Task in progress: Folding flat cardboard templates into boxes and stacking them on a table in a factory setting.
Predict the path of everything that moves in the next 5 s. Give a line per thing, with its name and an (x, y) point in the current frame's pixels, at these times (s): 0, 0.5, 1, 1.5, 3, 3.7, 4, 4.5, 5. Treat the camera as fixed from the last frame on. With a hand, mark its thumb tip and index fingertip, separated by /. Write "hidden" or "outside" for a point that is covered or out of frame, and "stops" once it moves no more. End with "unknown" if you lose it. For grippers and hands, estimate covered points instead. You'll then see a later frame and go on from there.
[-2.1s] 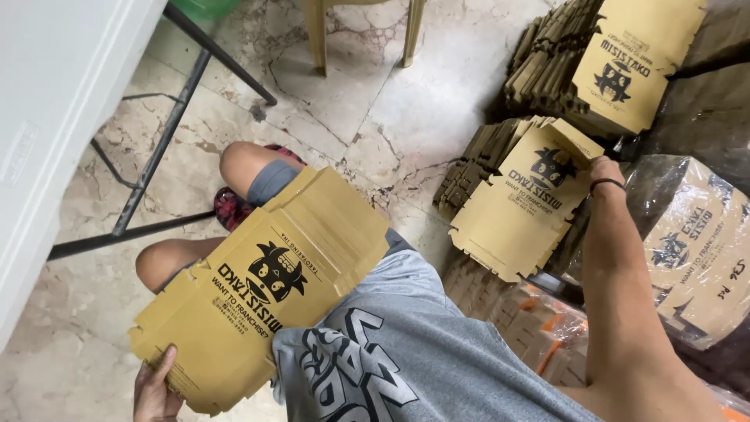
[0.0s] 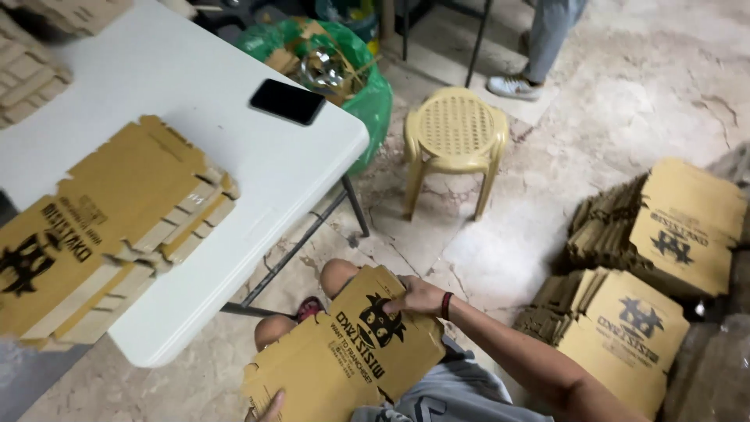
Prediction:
bundle of flat printed cardboard box templates: (342, 352) (350, 321) (382, 317) (290, 247) (249, 201) (160, 203) (134, 211) (168, 217) (172, 206)
right hand: (367, 323)/(381, 294) (402, 311)/(396, 292) (421, 308)/(412, 280) (326, 210)/(330, 179) (257, 163)/(262, 155) (167, 104)/(174, 92) (122, 114)/(133, 108) (147, 126)/(182, 131) (130, 136)/(192, 138)

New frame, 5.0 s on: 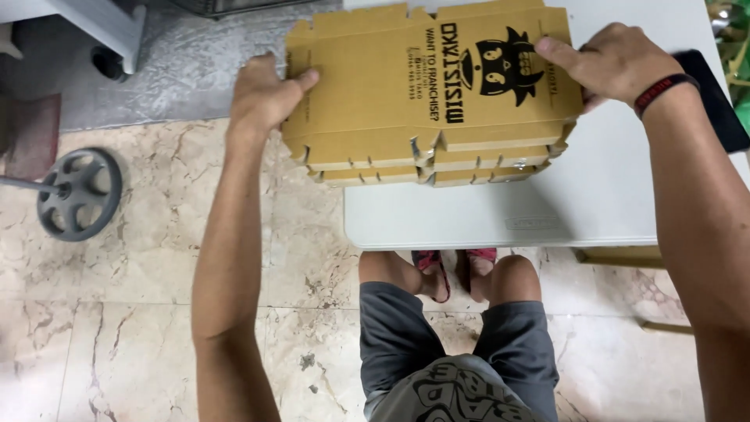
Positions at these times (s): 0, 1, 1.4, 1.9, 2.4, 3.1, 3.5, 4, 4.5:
bundle of flat printed cardboard box templates: (431, 80) (427, 117) stops
bundle of flat printed cardboard box templates: hidden outside outside outside outside outside outside outside (482, 376)
left hand: (319, 74)/(277, 65) (351, 321)/(349, 325) (355, 337)/(340, 332) (363, 331)/(350, 321) (354, 339)/(344, 330) (356, 341)/(345, 331) (389, 313)/(382, 296) outside (422, 337)/(393, 308)
right hand: (534, 43)/(573, 84) outside outside outside outside outside outside outside (462, 337)/(467, 320)

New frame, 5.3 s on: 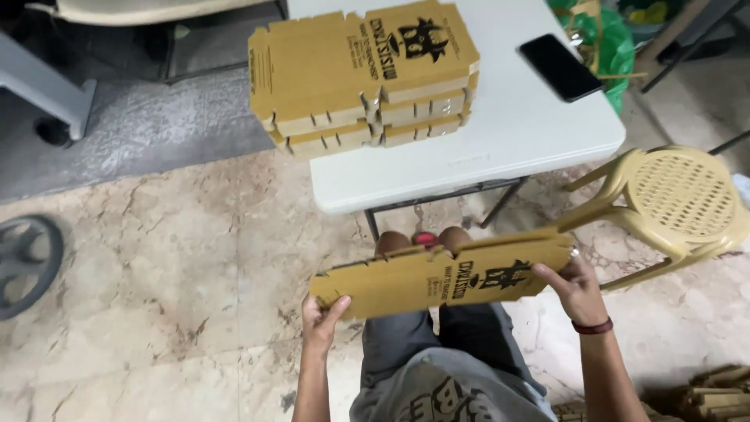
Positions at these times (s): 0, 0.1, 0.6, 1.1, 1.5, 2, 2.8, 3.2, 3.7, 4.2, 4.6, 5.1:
bundle of flat printed cardboard box templates: (443, 275) (446, 287) (450, 301) (450, 300) (448, 305) (448, 306) (450, 299) (445, 295) (443, 271) (499, 352) (460, 341) (425, 329)
left hand: (348, 299)/(338, 280) (355, 303)/(345, 276) (370, 315)/(354, 279) (370, 317)/(367, 297) (370, 320)/(366, 301) (371, 321)/(367, 300) (371, 315)/(367, 297) (365, 313)/(356, 299) (388, 301)/(373, 310) (413, 300)/(414, 285) (397, 298)/(405, 285) (347, 328)/(351, 327)
right hand: (533, 270)/(537, 251) (531, 283)/(537, 270) (577, 284)/(535, 275) (475, 145)/(475, 147) (452, 110)/(452, 119) (447, 110)/(447, 113) (625, 192)/(605, 178) (526, 296)/(537, 275) (514, 287)/(521, 285) (537, 255)/(515, 230) (489, 268)/(508, 298) (453, 273)/(485, 279)

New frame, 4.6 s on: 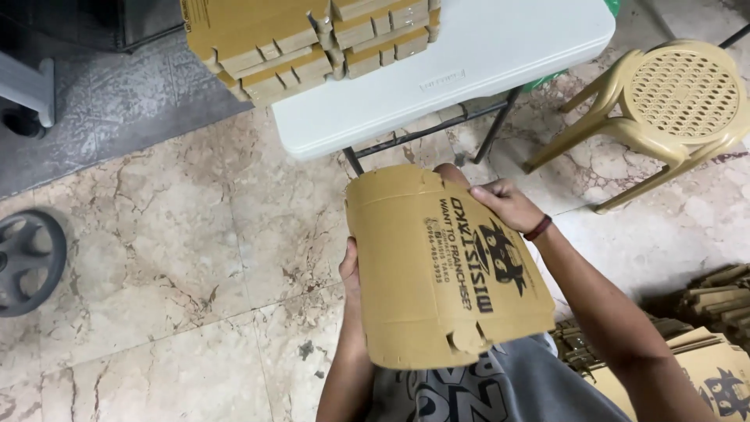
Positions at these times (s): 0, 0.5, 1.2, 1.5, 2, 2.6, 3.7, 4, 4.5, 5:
bundle of flat printed cardboard box templates: (443, 264) (414, 259) (418, 268) (419, 260) (428, 258) (431, 261) (428, 260) stops
left hand: (373, 227)/(384, 216) (341, 269)/(345, 267) (404, 196)/(399, 237) (409, 199)/(387, 234) (384, 208)/(375, 243) (370, 210)/(368, 247) (373, 216)/(368, 252) stops
right hand: (468, 188)/(490, 216) (434, 199)/(467, 201) (413, 230)/(447, 225) (413, 236)/(439, 224) (453, 202)/(445, 187) (486, 254)/(495, 257) (472, 258)/(462, 246) (472, 251)/(457, 232) (470, 231)/(445, 221) (465, 241)/(445, 211)

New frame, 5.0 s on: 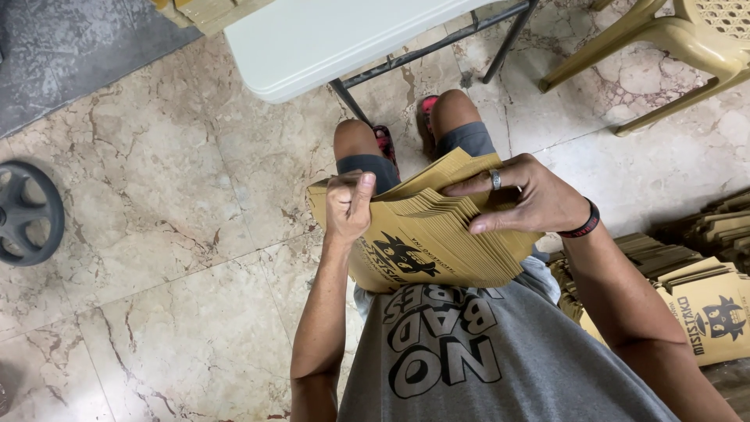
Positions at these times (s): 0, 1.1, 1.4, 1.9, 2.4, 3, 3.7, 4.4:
bundle of flat printed cardboard box templates: (422, 229) (424, 206) (425, 207) (419, 208) (418, 213) (417, 210) (416, 211) (424, 210)
left hand: (365, 175)/(362, 214) (377, 149)/(369, 197) (372, 151)/(365, 198) (373, 144)/(369, 189) (368, 151)/(362, 195) (371, 150)/(363, 195) (369, 154)/(360, 197) (435, 139)/(416, 121)
right hand: (468, 207)/(444, 175) (472, 213)/(462, 163) (471, 215)/(458, 162) (479, 178)/(447, 147) (458, 215)/(444, 153) (455, 182)/(434, 153) (450, 223)/(438, 159) (474, 172)/(509, 110)

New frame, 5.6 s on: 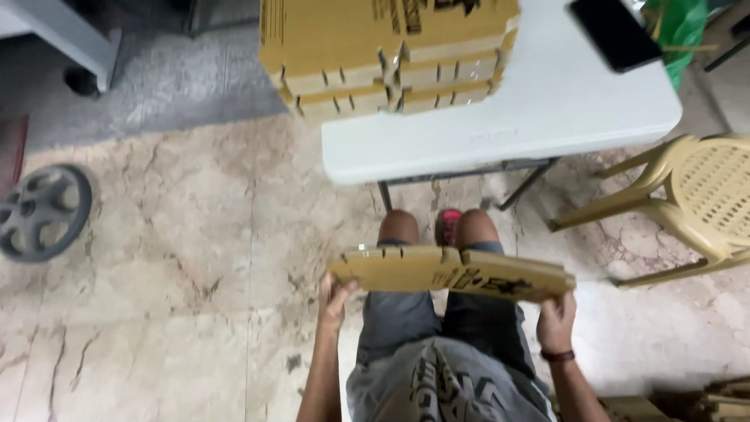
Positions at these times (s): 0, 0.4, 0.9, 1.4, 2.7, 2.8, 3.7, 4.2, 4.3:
bundle of flat printed cardboard box templates: (451, 273) (450, 259) (431, 89) (425, 99) outside (385, 7) (384, 5) (378, 10) (378, 10)
left hand: (353, 279)/(343, 255) (354, 268)/(353, 269) (307, 114)/(287, 89) (308, 131)/(285, 100) (248, 10)/outside (250, 28)/(254, 0) (286, 81)/(277, 57) (277, 101)/(229, 47) (256, 150)/(220, 125)
right hand: (548, 290)/(550, 272) (541, 281)/(546, 262) (567, 94)/(594, 66) (556, 101)/(560, 73) outside outside (498, 37)/(509, 49) (543, 65)/(546, 60) (600, 164)/(604, 185)

